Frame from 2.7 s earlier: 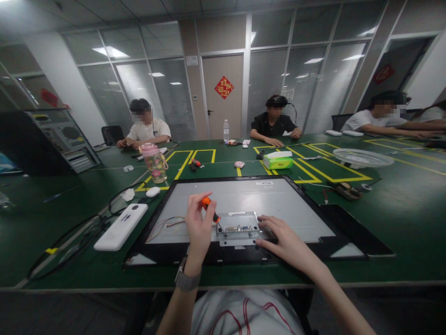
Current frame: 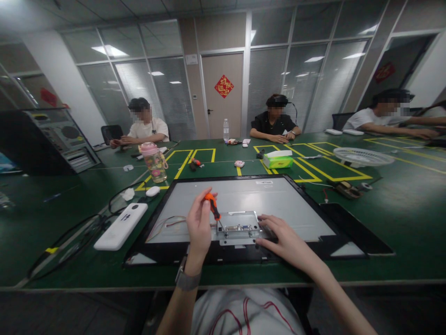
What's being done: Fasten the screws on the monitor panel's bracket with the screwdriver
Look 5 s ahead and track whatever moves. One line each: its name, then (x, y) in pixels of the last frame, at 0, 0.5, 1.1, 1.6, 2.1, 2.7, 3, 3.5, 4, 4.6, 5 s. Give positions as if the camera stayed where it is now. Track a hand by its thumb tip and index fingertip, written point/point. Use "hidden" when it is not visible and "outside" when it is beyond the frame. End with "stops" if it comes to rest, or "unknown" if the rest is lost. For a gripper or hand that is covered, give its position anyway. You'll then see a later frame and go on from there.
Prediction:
orange and black screwdriver: (214, 207) (213, 209) (213, 210) (214, 208) (214, 208) (212, 208) (214, 208) (231, 206) (240, 208) (253, 214) (240, 210)
left hand: (208, 200)/(211, 190) (212, 201)/(212, 192) (207, 201)/(213, 192) (207, 201)/(212, 191) (204, 200)/(212, 188) (215, 200)/(210, 190) (209, 200)/(209, 189) (230, 201)/(226, 191) (240, 206)/(239, 195) (251, 212)/(253, 201) (238, 206)/(238, 195)

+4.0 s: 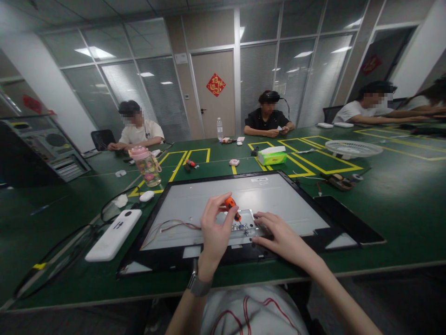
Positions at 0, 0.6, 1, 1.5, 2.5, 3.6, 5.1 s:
orange and black screwdriver: (233, 208) (247, 213) (234, 210) (245, 208) (238, 206) (235, 217) (232, 212)
left hand: (234, 206)/(232, 195) (245, 211)/(247, 201) (231, 206)/(232, 195) (245, 209)/(248, 197) (241, 210)/(237, 194) (234, 208)/(237, 205) (226, 207)/(232, 198)

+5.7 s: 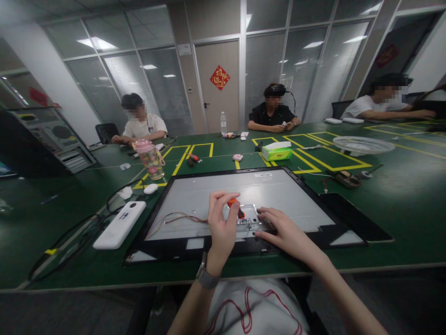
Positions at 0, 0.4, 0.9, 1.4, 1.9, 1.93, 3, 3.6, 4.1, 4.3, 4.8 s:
left hand: (234, 202)/(238, 195) (232, 200)/(237, 193) (226, 200)/(234, 190) (237, 201)/(236, 192) (235, 201)/(239, 195) (232, 201)/(238, 193) (227, 199)/(226, 184) (234, 200)/(235, 193) (231, 199)/(235, 192) (229, 199)/(234, 188) (231, 200)/(235, 194)

